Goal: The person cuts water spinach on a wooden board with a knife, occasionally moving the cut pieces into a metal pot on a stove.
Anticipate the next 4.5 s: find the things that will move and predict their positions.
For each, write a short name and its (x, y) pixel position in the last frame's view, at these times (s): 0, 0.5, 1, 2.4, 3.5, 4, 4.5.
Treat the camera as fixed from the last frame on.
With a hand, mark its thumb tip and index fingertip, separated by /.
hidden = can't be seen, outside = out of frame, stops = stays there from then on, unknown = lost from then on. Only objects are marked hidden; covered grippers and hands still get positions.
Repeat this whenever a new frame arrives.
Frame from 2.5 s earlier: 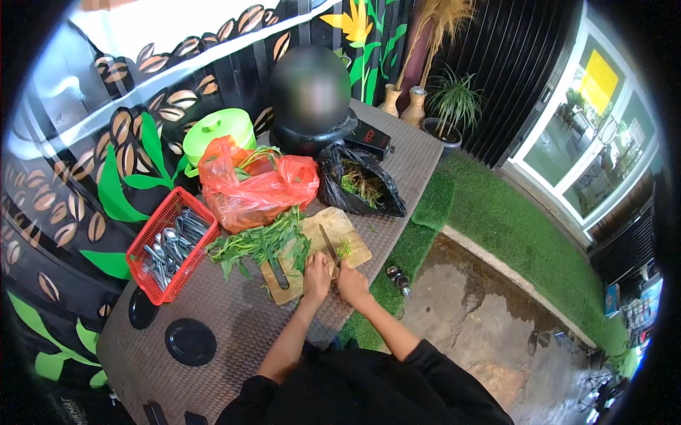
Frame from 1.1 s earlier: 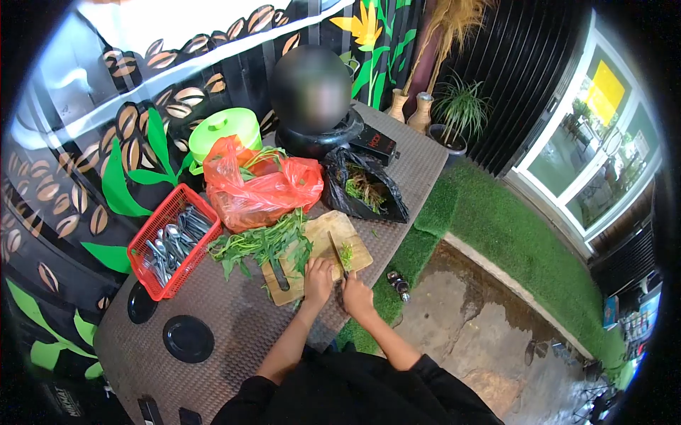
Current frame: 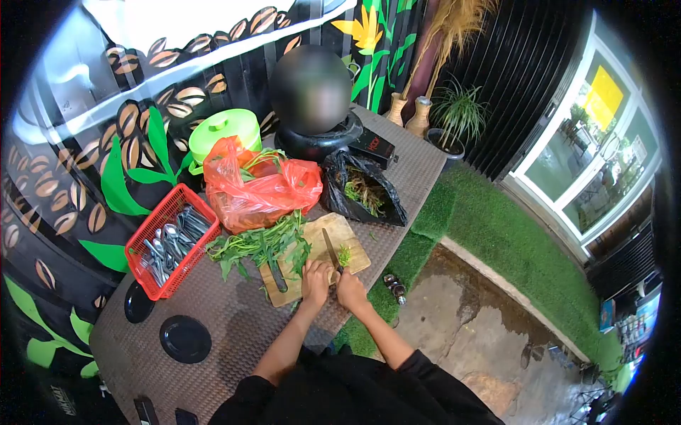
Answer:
leafy water spinach sprig: (300, 257) (301, 259) (301, 257) (301, 257) (300, 268) stops
left hand: (330, 267)/(330, 266) (330, 268)/(329, 263) (329, 266)/(324, 262) (325, 267)/(324, 266) (311, 255)/(317, 253) (309, 253)/(311, 253) (304, 279)/(305, 281)

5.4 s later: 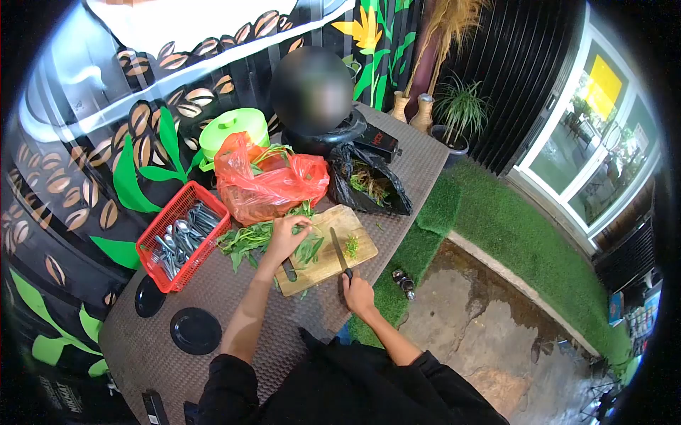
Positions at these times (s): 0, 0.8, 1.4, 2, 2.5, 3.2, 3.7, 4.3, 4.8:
black-handled kitchen knife: (340, 256) (347, 253) (346, 254) (343, 254) (347, 250) (345, 243) stops
thin water spinach stalk with a leaf: (302, 224) (318, 263) (313, 274) (329, 268) (333, 267) stops
left hand: (311, 225)/(310, 219) (323, 260)/(326, 259) (326, 260)/(327, 258) (332, 256)/(332, 250) (338, 251)/(337, 250) (338, 255)/(340, 249) (337, 252)/(339, 247) (337, 254)/(338, 249) (335, 252)/(334, 244)
right hand: (344, 273)/(354, 275) (350, 269)/(359, 271) (350, 270)/(359, 273) (348, 271)/(358, 273) (353, 267)/(362, 268) (348, 258)/(358, 257) (345, 266)/(355, 267) (348, 258)/(358, 259) (347, 259)/(356, 259)

